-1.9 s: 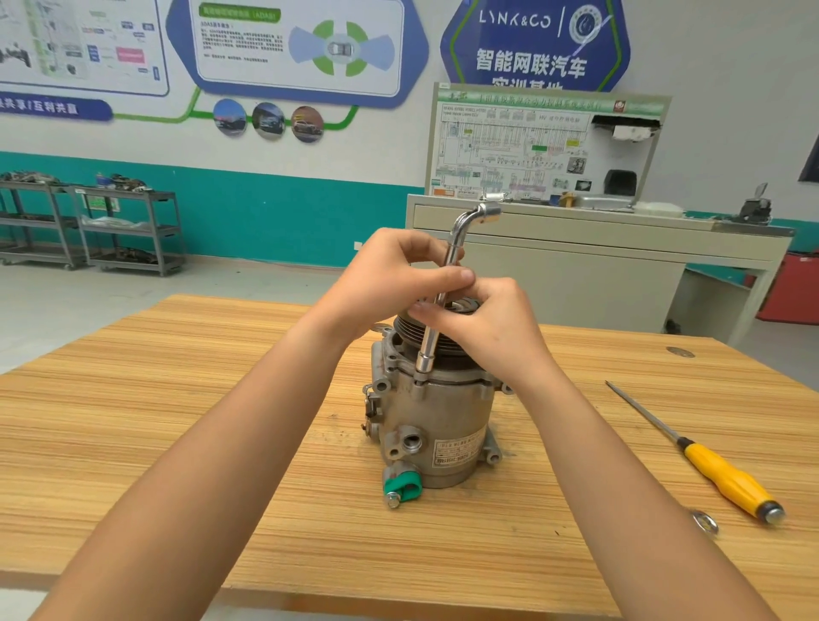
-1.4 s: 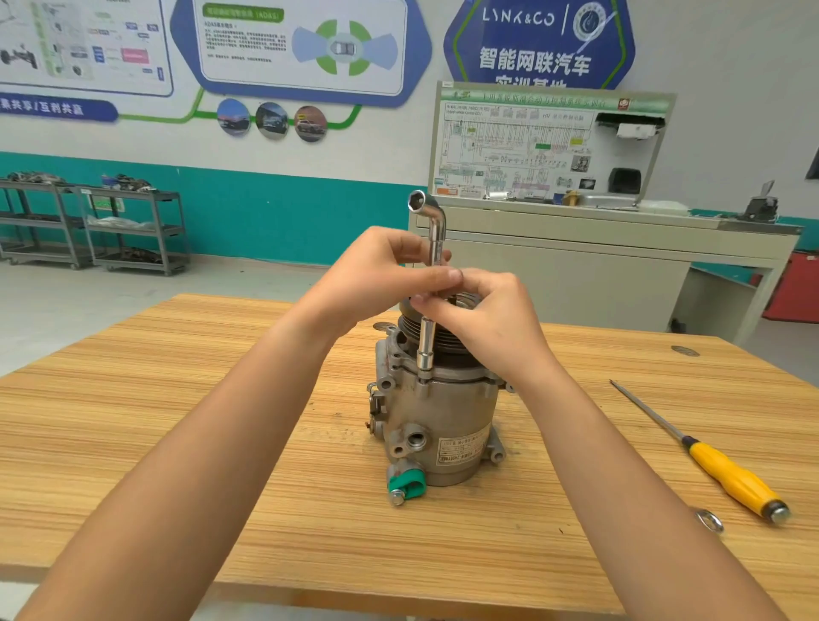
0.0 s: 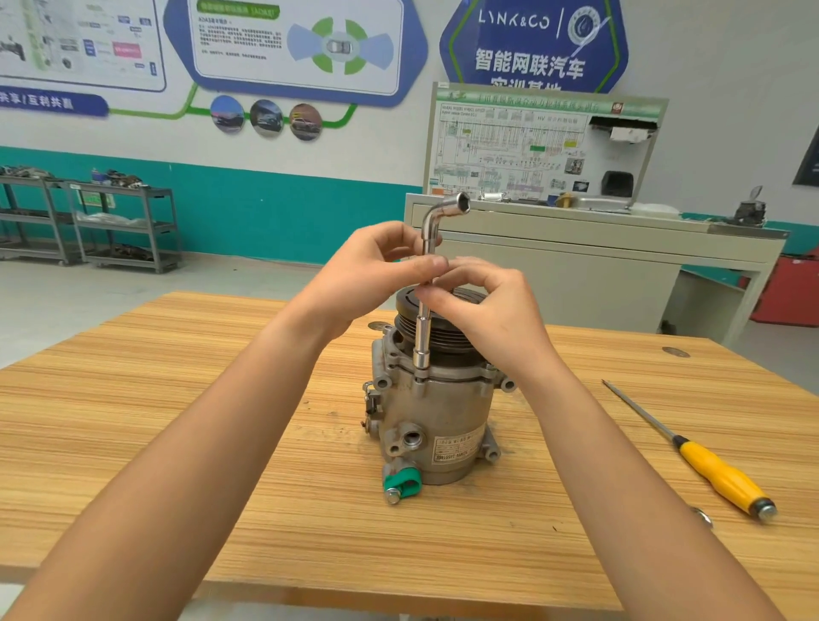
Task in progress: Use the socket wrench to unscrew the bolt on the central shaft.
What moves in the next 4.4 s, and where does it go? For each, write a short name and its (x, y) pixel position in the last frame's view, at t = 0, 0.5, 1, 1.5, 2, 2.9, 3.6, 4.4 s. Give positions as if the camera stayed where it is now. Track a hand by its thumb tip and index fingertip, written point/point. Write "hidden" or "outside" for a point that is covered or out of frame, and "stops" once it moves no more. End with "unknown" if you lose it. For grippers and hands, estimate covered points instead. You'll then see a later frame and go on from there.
L-shaped chrome socket wrench: (426, 274) (433, 274) (499, 233) (523, 239) (515, 268) (555, 280) (509, 279) (461, 278)
small steel bolt: (421, 373) (421, 373) (391, 342) (361, 311) (194, 436) (208, 424) (219, 418) hidden
left hand: (439, 263)/(435, 257) (456, 266)/(449, 262) (433, 355)/(413, 339) (351, 296)/(355, 287) (194, 445)/(196, 436) (202, 413)/(201, 394) (459, 376)/(372, 313) (451, 243)/(445, 186)
right hand: (419, 278)/(421, 283) (407, 287)/(407, 290) (467, 233)/(460, 245) (492, 239)/(484, 248) (487, 267)/(479, 275) (529, 276)/(527, 285) (481, 281)/(489, 305) (438, 280)/(443, 298)

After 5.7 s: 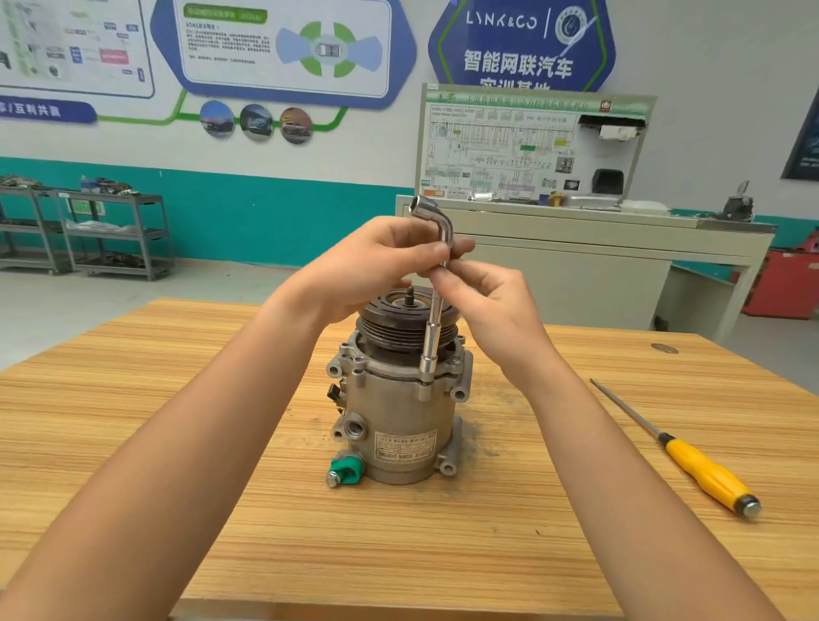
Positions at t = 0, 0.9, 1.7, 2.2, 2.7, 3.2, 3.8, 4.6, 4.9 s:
left hand: (444, 251)/(467, 248) (441, 259)/(467, 259) (444, 261)/(449, 259) (453, 266)/(467, 265) (451, 268)/(471, 261) (445, 264)/(464, 264) (455, 266)/(450, 270) (443, 268)/(453, 265) (446, 265)/(453, 264)
right hand: (427, 264)/(413, 255) (426, 285)/(411, 278) (417, 292)/(422, 297) (423, 288)/(419, 285) (423, 289)/(412, 286) (417, 294)/(411, 292) (415, 297)/(428, 295) (416, 301)/(416, 296) (419, 298)/(423, 299)

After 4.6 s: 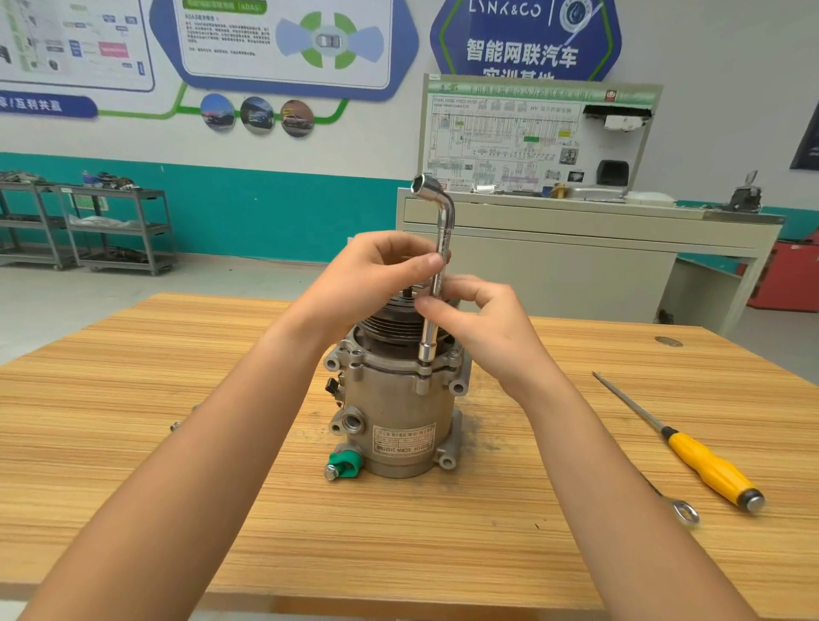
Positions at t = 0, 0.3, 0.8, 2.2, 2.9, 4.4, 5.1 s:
L-shaped chrome socket wrench: (438, 269) (434, 268) (437, 264) (435, 266) (503, 254) (405, 299) (544, 301)
metal AC compressor with pulley: (401, 384) (401, 384) (401, 384) (401, 384) (402, 386) (384, 384) (403, 380)
small steel bolt: (425, 366) (424, 365) (425, 366) (425, 365) (430, 358) (182, 422) (184, 420)
left hand: (440, 259)/(450, 256) (443, 256)/(450, 255) (455, 265)/(457, 271) (444, 261)/(461, 256) (434, 358)/(441, 337) (170, 407)/(179, 404) (335, 342)/(330, 321)
right hand: (412, 293)/(413, 288) (416, 290)/(420, 291) (422, 289)/(417, 289) (423, 281)/(414, 276) (475, 253)/(466, 275) (408, 308)/(402, 308) (530, 313)/(511, 297)

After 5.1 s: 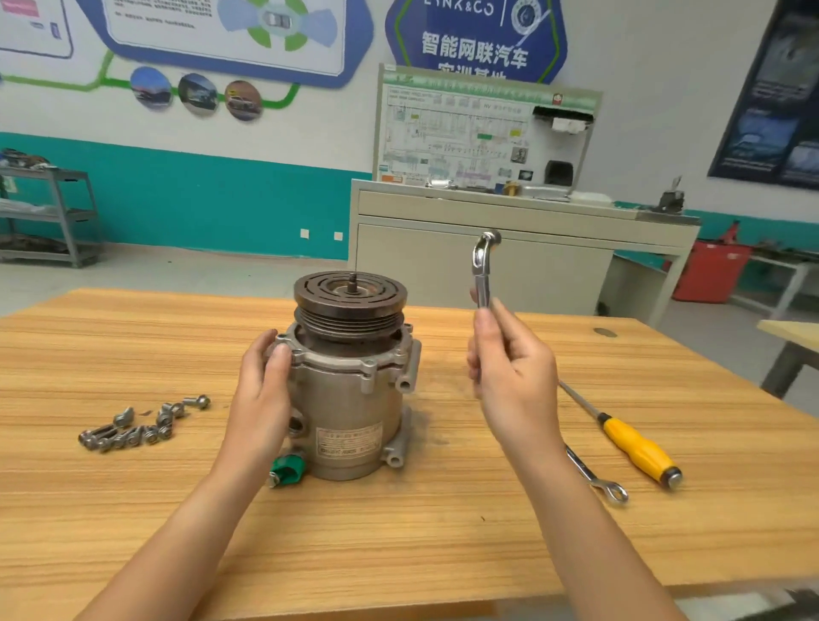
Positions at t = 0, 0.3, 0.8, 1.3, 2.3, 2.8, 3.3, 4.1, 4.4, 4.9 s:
L-shaped chrome socket wrench: (482, 297) (548, 419) (553, 437) (518, 455) stops
metal AC compressor with pulley: (346, 380) (347, 379) (347, 382) (346, 381) (334, 380) (332, 377) (335, 375) (311, 372) (316, 372) (302, 372)
double-ended ring spanner: (582, 467) (582, 467) (582, 467) (566, 397) (477, 368) (477, 359) (422, 314) (437, 360) (437, 349) (439, 298)
left hand: (276, 340)/(271, 318) (273, 362)/(269, 343) (284, 370)/(268, 351) (335, 427)/(276, 361) (367, 367)/(274, 302) (391, 357)/(288, 290) (385, 356)/(289, 294) (360, 381)/(253, 308) (356, 385)/(253, 325) (345, 388)/(238, 318)
right hand: (476, 309)/(456, 292) (535, 406)/(534, 412) (532, 412)/(545, 415) (567, 396)/(560, 412) (484, 366)/(427, 303) (460, 361)/(418, 307) (447, 319)/(429, 314) (447, 351)/(402, 308) (429, 346)/(394, 314) (437, 304)/(431, 276)

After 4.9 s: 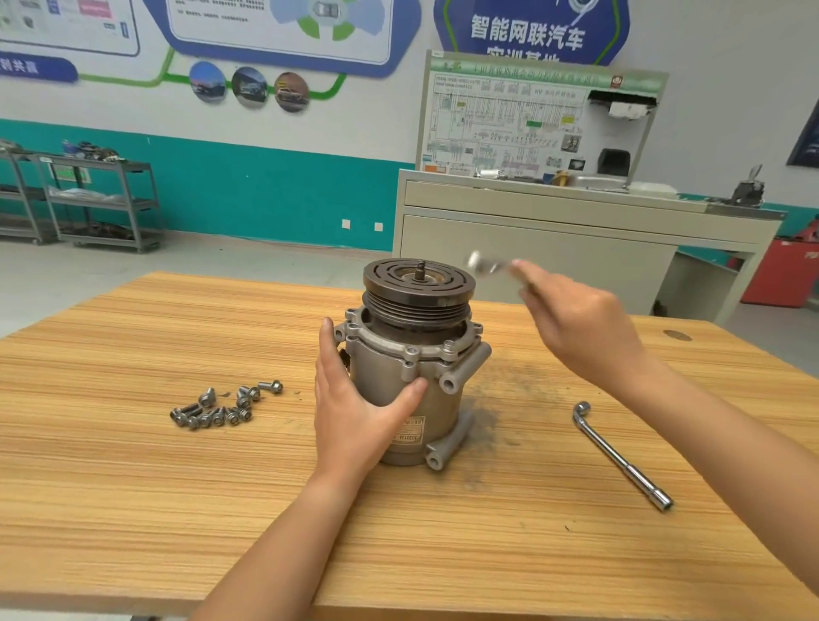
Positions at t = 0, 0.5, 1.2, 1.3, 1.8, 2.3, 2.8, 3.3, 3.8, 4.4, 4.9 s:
double-ended ring spanner: (550, 294) (561, 363) (554, 322) (546, 313) (561, 292) (563, 368) (548, 372) (533, 379) (553, 344) (547, 318) (534, 309)
left hand: (430, 383)/(327, 307) (427, 381)/(326, 313) (427, 381)/(330, 317) (425, 381)/(328, 315) (425, 382)/(327, 314) (422, 383)/(330, 315) (423, 382)/(336, 318) (422, 382)/(338, 317) stops
right hand: (523, 299)/(516, 270) (552, 350)/(490, 293) (545, 309)/(504, 304) (538, 303)/(509, 305) (539, 294)/(529, 250) (556, 365)/(498, 297) (520, 371)/(469, 320) (553, 439)/(549, 393) (515, 341)/(480, 335) (527, 310)/(480, 300) (513, 318)/(499, 288)

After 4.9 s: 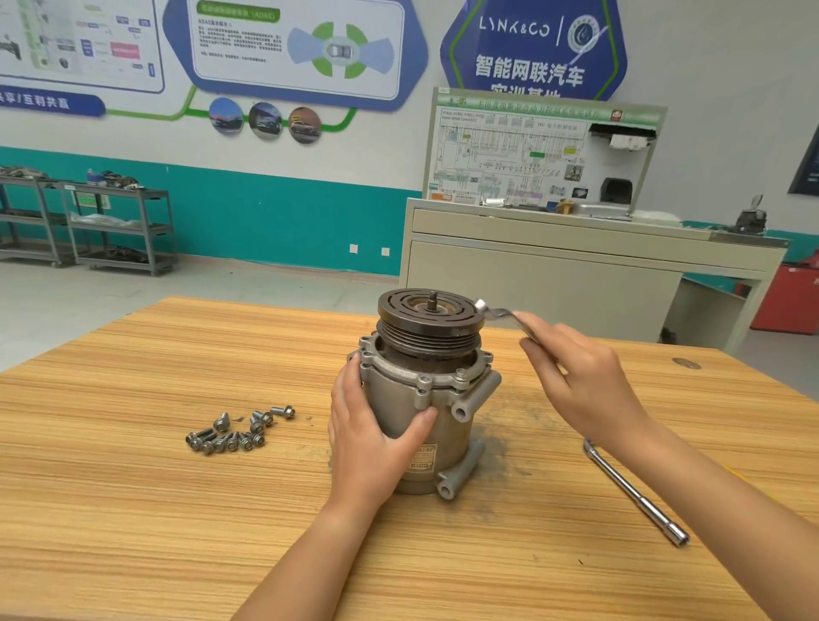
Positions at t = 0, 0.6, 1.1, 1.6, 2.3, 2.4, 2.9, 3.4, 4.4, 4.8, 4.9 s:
double-ended ring spanner: (544, 339) (576, 391) (575, 371) (512, 338) (570, 400) (570, 399) (552, 419) (558, 344) (576, 401) (569, 400) (575, 386)
right hand: (523, 348)/(509, 318) (553, 376)/(499, 325) (512, 372)/(483, 332) (513, 352)/(509, 337) (561, 395)/(502, 334) (552, 388)/(487, 339) (538, 420)/(500, 352) (550, 347)/(519, 340) (559, 391)/(497, 331) (503, 390)/(473, 329) (508, 383)/(472, 333)

